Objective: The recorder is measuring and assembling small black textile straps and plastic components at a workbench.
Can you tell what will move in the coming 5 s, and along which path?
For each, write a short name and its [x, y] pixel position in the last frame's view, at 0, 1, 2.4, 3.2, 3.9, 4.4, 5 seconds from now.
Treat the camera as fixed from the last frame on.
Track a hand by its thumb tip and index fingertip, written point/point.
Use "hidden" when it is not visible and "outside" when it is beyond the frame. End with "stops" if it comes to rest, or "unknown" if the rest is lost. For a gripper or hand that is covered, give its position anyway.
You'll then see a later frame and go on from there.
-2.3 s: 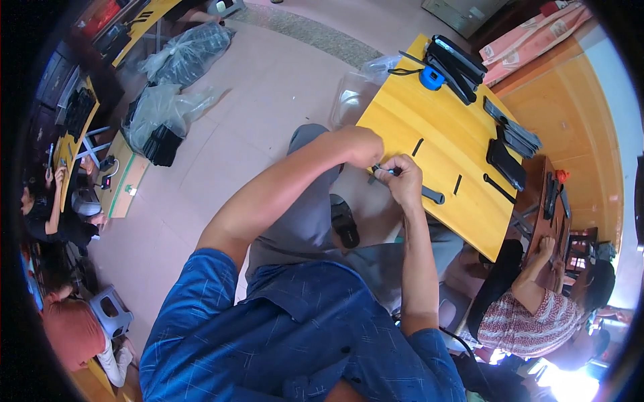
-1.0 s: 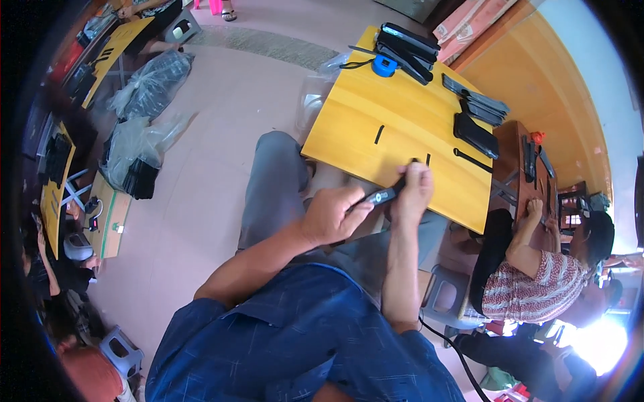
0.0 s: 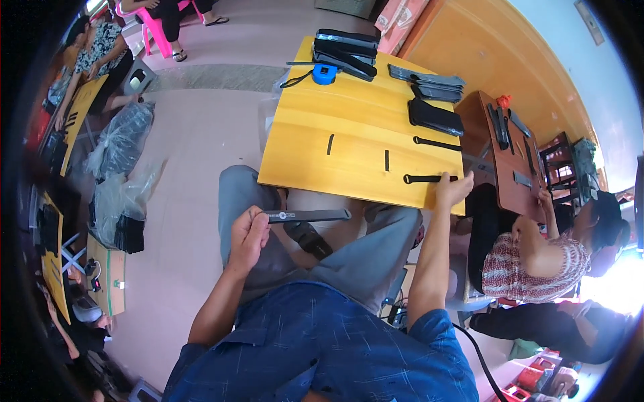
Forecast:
stack of gray-black straps: [305, 216] [317, 201] [320, 181] stops
black strap with loop end: [429, 179] [439, 156] stops
left hand: [265, 212]/[266, 227] [273, 193]/[276, 209] [304, 196]/[302, 188] [303, 193]/[301, 188] [298, 194]/[296, 185] [293, 191]/[281, 175] [278, 179]/[285, 174]
right hand: [452, 175]/[473, 174] [414, 157]/[424, 149] [320, 181]/[319, 177] [318, 183]/[318, 179] stops

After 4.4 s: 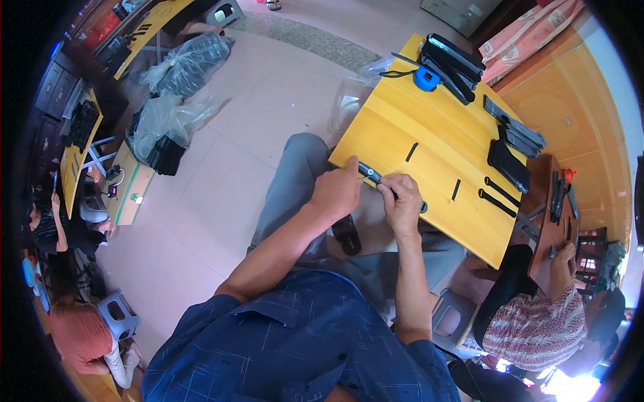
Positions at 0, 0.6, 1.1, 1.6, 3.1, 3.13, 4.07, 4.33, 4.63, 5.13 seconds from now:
stack of gray-black straps: [385, 185] [383, 181] [386, 179] [400, 190] [386, 186] [374, 177] [386, 187] [400, 187] [392, 186] [389, 187]
left hand: [358, 181]/[351, 160] [347, 163]/[355, 160] [349, 166]/[356, 165] [357, 166]/[358, 161] [343, 183]/[335, 199] [329, 176]/[321, 193] [357, 165]/[348, 180] [372, 167]/[358, 179] [361, 165]/[353, 175] [360, 188]/[362, 179]
right hand: [382, 186]/[384, 182] [383, 186]/[384, 182] [374, 178]/[379, 172] [359, 178]/[371, 170] [525, 223]/[522, 220] [524, 226]/[521, 223] [482, 220]/[488, 217] [425, 198]/[432, 188] [388, 186]/[388, 180] [384, 182]/[384, 179]

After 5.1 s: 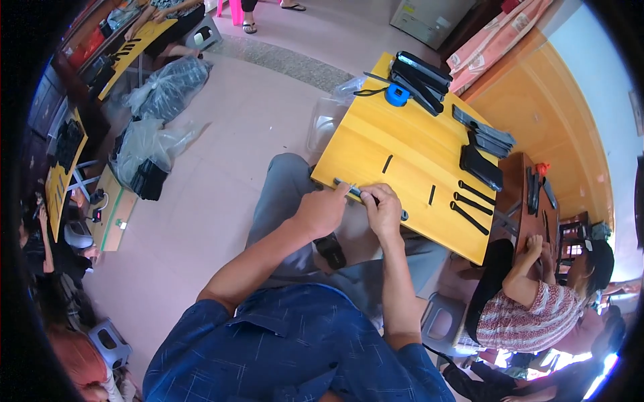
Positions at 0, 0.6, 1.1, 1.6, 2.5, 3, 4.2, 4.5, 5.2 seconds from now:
yellow-handled awl: hidden hidden [351, 200] hidden hidden hidden hidden hidden [336, 187]
left hand: [342, 202]/[343, 193] [344, 207]/[352, 194] [344, 206]/[351, 197] [343, 203]/[350, 197] [333, 192]/[334, 182] [332, 193]/[337, 178] [327, 183]/[336, 180] [327, 181]/[339, 181] [328, 190]/[338, 181]
right hand: [363, 194]/[364, 192] [364, 195]/[364, 192] [363, 197]/[363, 192] [362, 200]/[363, 195] [363, 199]/[363, 195] [363, 199]/[363, 194] [348, 191]/[349, 187] [350, 190]/[351, 186] [346, 180]/[351, 181]

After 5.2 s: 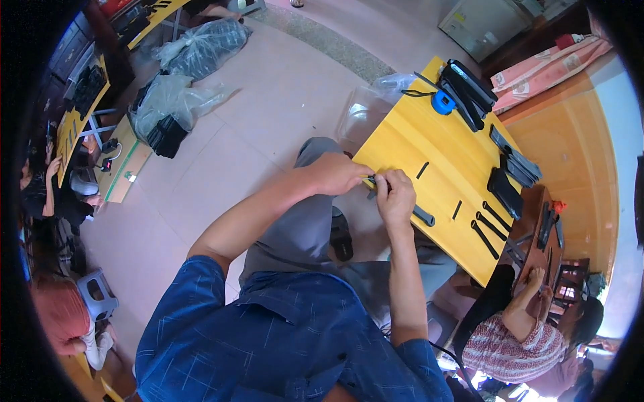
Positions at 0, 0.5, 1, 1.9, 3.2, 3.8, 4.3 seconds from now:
stack of gray-black straps: [401, 201] [399, 203] [384, 206] [394, 229] [402, 203] [399, 195] [395, 196]
yellow-handled awl: [366, 182] [355, 168] [374, 196] hidden [362, 191] [365, 181] [373, 200]
left hand: [359, 183]/[369, 176] [369, 186]/[355, 183] [389, 211]/[382, 210] [358, 217]/[349, 229] [381, 173]/[371, 190] [366, 182]/[362, 178] [373, 205]/[377, 197]
right hand: [378, 177]/[383, 179] [381, 181]/[384, 180] [392, 200]/[389, 201] [494, 262]/[492, 257] [422, 212]/[431, 203] [397, 196]/[399, 190] [396, 198]/[398, 196]

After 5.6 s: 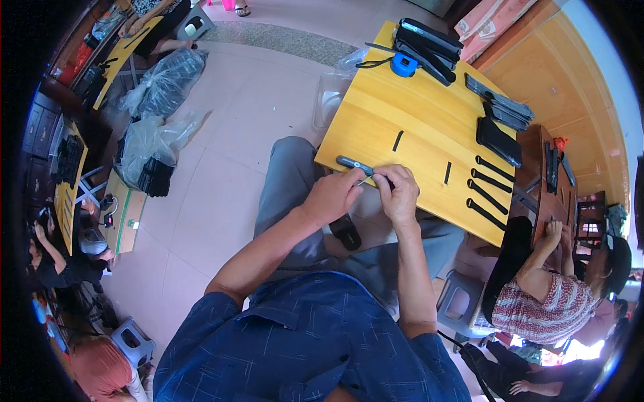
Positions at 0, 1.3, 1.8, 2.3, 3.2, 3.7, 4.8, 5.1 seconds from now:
left hand: [359, 189]/[361, 178] [359, 184]/[361, 178] [356, 178]/[354, 169] [353, 176]/[343, 152] [350, 186]/[342, 169] [346, 182]/[342, 169] [340, 174]/[336, 169] [341, 174]/[336, 172]
right hand: [376, 176]/[378, 173] [376, 177]/[378, 174] [375, 178]/[378, 176] [375, 178]/[379, 176] [368, 183]/[372, 181] stops

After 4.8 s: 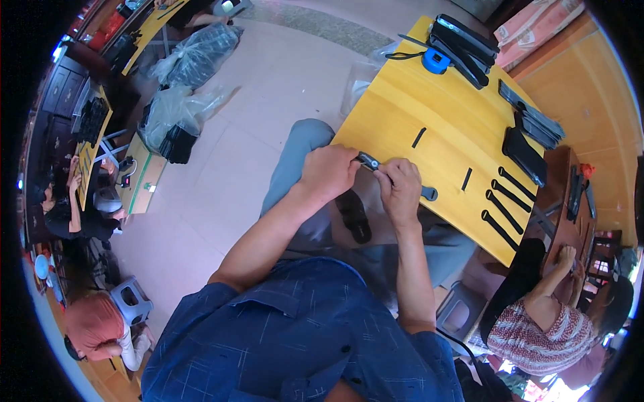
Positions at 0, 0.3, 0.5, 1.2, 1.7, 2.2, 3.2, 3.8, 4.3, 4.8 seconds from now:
yellow-handled awl: hidden hidden hidden hidden hidden hidden [359, 161] hidden hidden [342, 140]
left hand: [355, 164]/[352, 158] [356, 164]/[351, 161] [356, 163]/[352, 158] [352, 159]/[357, 154] [352, 158]/[362, 152] [356, 156]/[362, 155] [352, 160]/[361, 154] [355, 158]/[365, 154] [365, 148]/[368, 151] [352, 159]/[342, 156]
right hand: [377, 174]/[383, 172] [380, 175]/[384, 173] [378, 171]/[383, 169] [373, 167]/[376, 166] [375, 167]/[378, 166] [376, 165]/[380, 164] [376, 159]/[380, 159] stops

